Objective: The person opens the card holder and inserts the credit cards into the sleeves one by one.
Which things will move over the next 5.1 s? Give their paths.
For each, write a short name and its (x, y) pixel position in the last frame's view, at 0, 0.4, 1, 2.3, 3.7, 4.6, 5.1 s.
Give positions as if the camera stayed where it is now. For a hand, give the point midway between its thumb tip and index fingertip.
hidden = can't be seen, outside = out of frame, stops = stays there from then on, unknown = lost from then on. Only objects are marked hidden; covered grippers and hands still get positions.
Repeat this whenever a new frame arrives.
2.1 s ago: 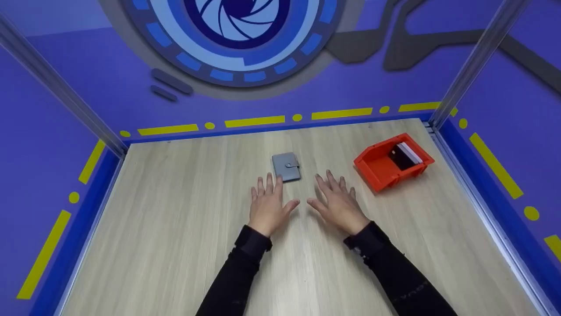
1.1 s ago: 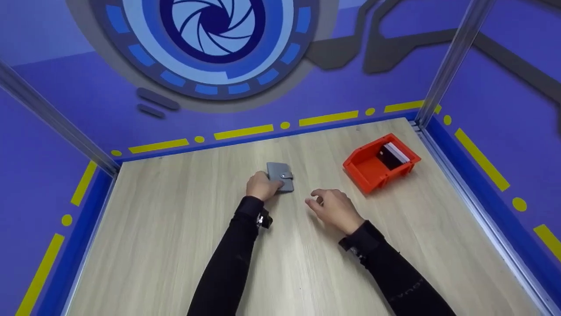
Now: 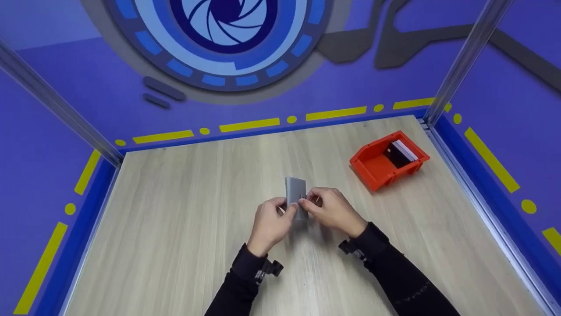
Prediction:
gray card holder: (296, 197) (295, 198) (294, 196) (298, 208) (299, 221) (302, 221) (305, 222)
left hand: (299, 210) (300, 212) (294, 208) (301, 218) (278, 223) (282, 223) (284, 223)
right hand: (308, 206) (307, 205) (310, 193) (310, 209) (311, 209) (316, 208) (310, 206)

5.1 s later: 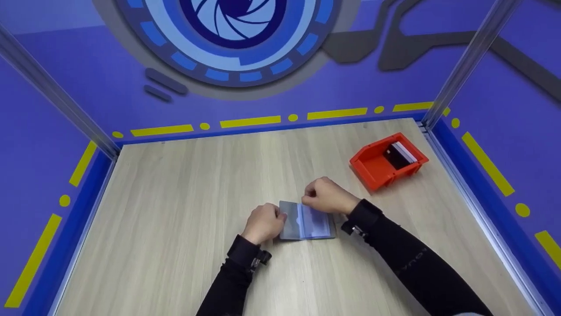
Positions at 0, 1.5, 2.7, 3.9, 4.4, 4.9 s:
black credit card: (395, 157) hidden (374, 146) (305, 218) (301, 219) (293, 223)
right hand: (311, 204) (387, 156) (382, 150) (316, 218) (311, 221) (305, 225)

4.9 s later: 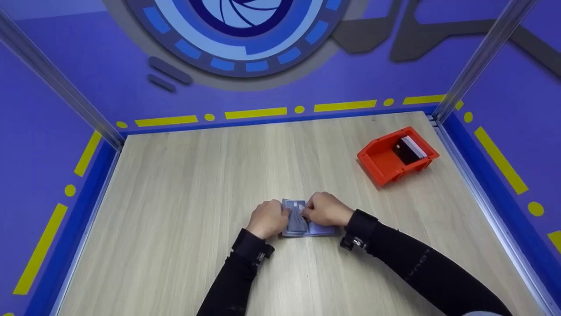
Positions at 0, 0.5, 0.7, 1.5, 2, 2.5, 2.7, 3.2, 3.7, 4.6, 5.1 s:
right hand: (310, 219) (306, 221) (309, 214) (339, 196) (324, 207) (330, 207) (324, 203) (300, 207) (296, 204) (347, 163) (403, 146)

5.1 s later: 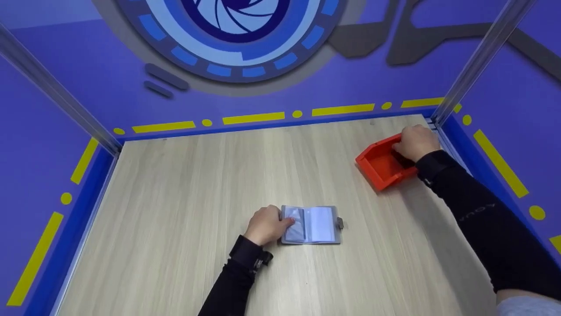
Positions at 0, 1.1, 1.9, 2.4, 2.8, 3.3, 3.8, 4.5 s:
black credit card: (401, 157) (403, 156) (318, 197) (309, 212) (308, 208) (306, 217) (307, 221) (298, 224)
right hand: (401, 150) (410, 146) (329, 194) (317, 208) (316, 205) (320, 215) (317, 218) (311, 221)

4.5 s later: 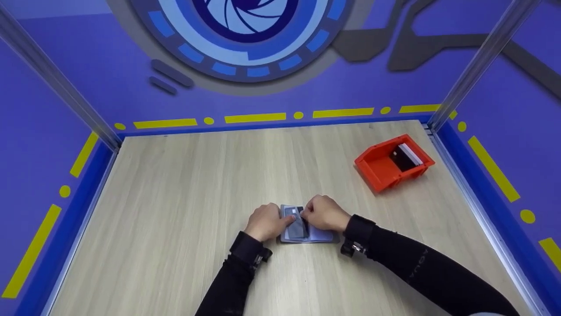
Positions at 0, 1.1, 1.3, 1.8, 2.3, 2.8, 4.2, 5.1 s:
right hand: (311, 220) (323, 207) (325, 214) (321, 213) (326, 214) (319, 209) (296, 211) (368, 164)

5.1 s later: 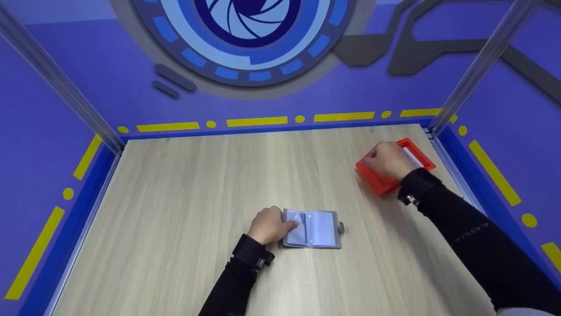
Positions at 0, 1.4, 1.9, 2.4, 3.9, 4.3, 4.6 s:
black credit card: hidden (402, 161) (402, 160) (402, 159) (316, 221) stops
right hand: (369, 168) (408, 154) (409, 152) (410, 151) (322, 219) stops

